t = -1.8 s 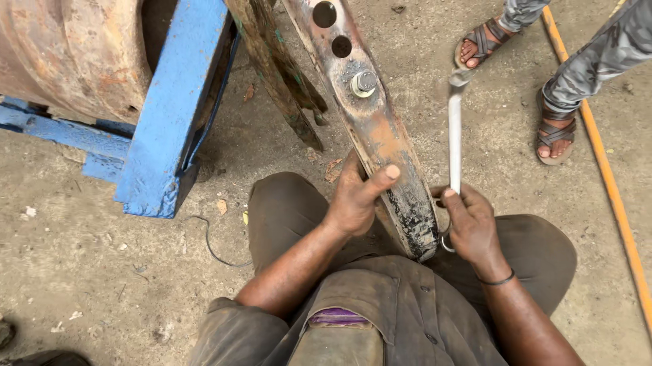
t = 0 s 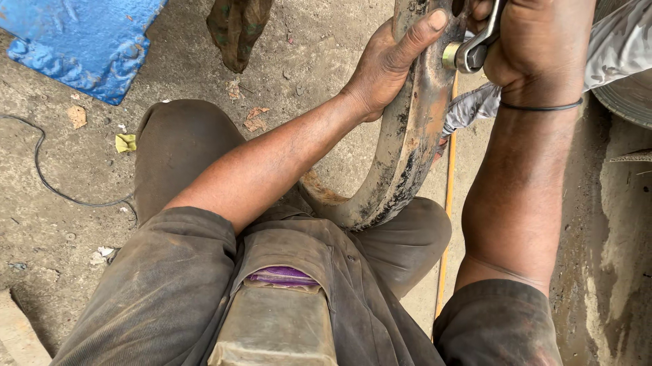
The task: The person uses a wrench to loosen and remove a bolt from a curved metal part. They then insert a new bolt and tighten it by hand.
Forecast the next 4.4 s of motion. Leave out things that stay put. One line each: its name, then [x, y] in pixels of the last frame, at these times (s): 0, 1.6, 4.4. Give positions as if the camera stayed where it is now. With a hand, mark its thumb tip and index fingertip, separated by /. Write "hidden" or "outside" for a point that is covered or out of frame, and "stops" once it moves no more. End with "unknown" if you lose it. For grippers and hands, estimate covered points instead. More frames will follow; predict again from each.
curved rusty metal bracket: [428, 102] [423, 97] [366, 193]
silver ring wrench: [493, 20] [466, 49] hidden
left hand: [429, 34]/[436, 20] [426, 31]/[438, 13] [433, 44]/[448, 40]
right hand: outside outside/[471, 23] unknown

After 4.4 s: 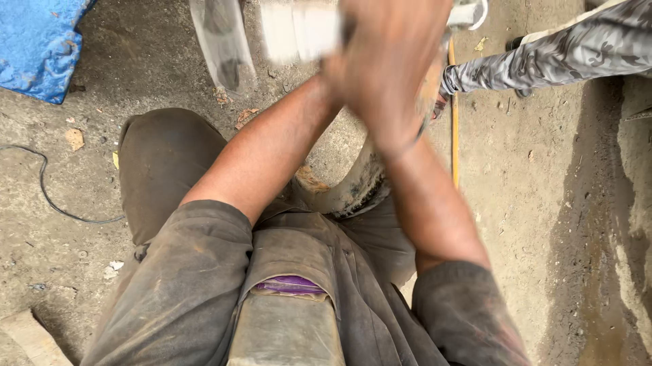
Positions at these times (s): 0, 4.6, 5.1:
curved rusty metal bracket: [367, 173] [400, 40] [412, 58]
silver ring wrench: hidden [396, 119] [528, 11]
left hand: [412, 11]/[427, 7] [409, 30]/[415, 33] outside

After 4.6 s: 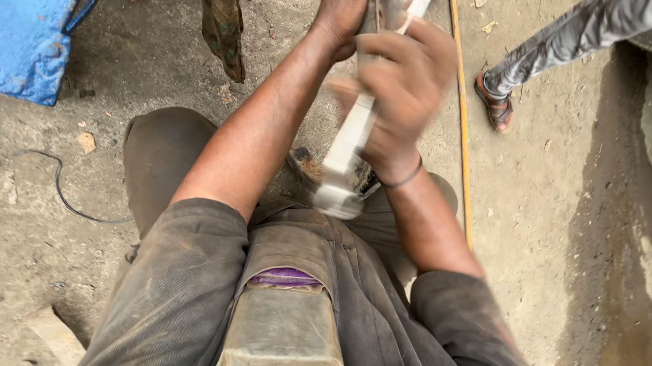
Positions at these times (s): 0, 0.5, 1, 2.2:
curved rusty metal bracket: [375, 25] [388, 42] [375, 140] [387, 76]
silver ring wrench: [365, 112] outside hidden [486, 107]
left hand: [381, 14]/[392, 15] outside outside outside
right hand: [344, 75]/[370, 76] outside unknown

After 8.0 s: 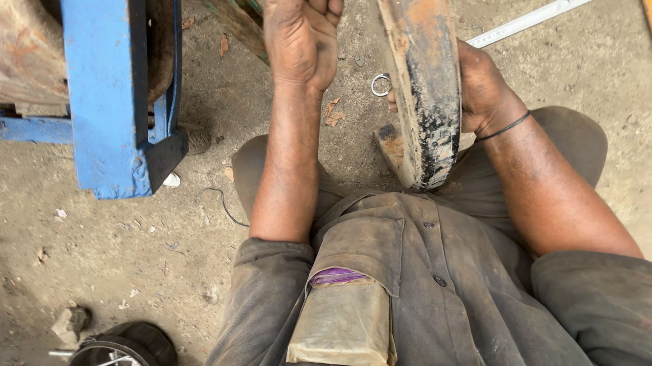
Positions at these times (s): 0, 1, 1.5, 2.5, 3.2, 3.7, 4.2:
curved rusty metal bracket: [426, 30] [424, 26] [424, 26] outside outside outside [391, 4]
silver ring wrench: [509, 28] [503, 19] [505, 17] outside outside [486, 1] [492, 6]
hex bolt with brass-coloured nut: hidden hidden [321, 19] [319, 12] outside outside hidden
left hand: outside [333, 12]/[333, 10] [335, 21]/[324, 10] [321, 25]/outside outside outside outside
right hand: [444, 33]/[396, 57] [451, 28]/[399, 45] [450, 25]/[404, 40] [432, 6]/[396, 26] [431, 1]/[387, 34] [432, 10]/[384, 39] [426, 27]/[384, 48]

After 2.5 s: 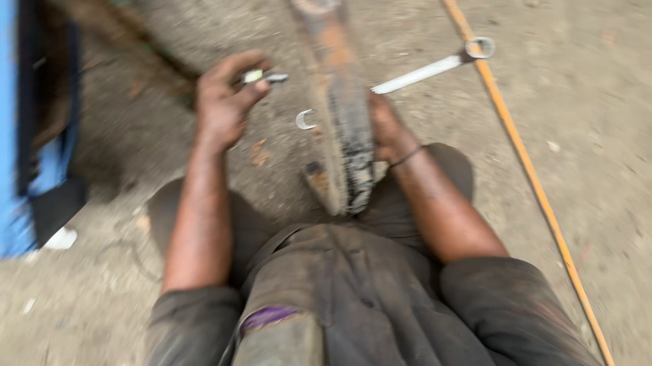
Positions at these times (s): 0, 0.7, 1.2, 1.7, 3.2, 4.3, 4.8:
curved rusty metal bracket: [332, 56] [340, 53] [333, 63] [326, 78] [318, 125] [310, 111] [289, 95]
silver ring wrench: [402, 81] [400, 81] [399, 85] [404, 89] [399, 115] [397, 105] [370, 100]
hex bolt with brass-coloured nut: [263, 77] [254, 59] [257, 33] hidden [286, 43] [289, 42] [267, 34]
left hand: [264, 89]/[259, 62] [258, 66]/[253, 39] [218, 22]/[245, 37] outside/[222, 16] [309, 76]/[300, 23] [305, 55]/[292, 29] [280, 45]/[278, 10]
right hand: [359, 83]/[330, 94] [359, 81]/[324, 101] [361, 88]/[321, 105] [356, 99]/[321, 112] [351, 130]/[326, 151] [347, 124]/[322, 144] [334, 111]/[312, 135]

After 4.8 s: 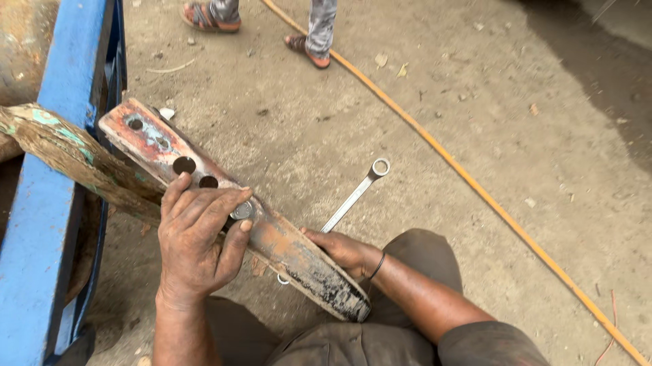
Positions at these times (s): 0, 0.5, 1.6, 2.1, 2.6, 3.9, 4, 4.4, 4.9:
curved rusty metal bracket: [265, 234] [272, 228] [280, 234] [282, 235] [283, 233] [284, 238] stops
hex bolt with brass-coloured nut: [240, 210] [238, 203] [242, 209] [244, 202] [246, 198] [247, 208] stops
left hand: [252, 216]/[248, 192] [253, 213]/[244, 191] [269, 213]/[241, 194] [261, 201]/[240, 204] [261, 202]/[242, 192] [260, 211]/[244, 201] [261, 214]/[249, 200] [257, 213]/[240, 205] [253, 214]/[242, 202]
right hand: [307, 231]/[291, 253] [309, 226]/[287, 241] [315, 227]/[294, 235] [319, 226]/[298, 232] [319, 226]/[297, 234] [316, 233]/[298, 240] stops

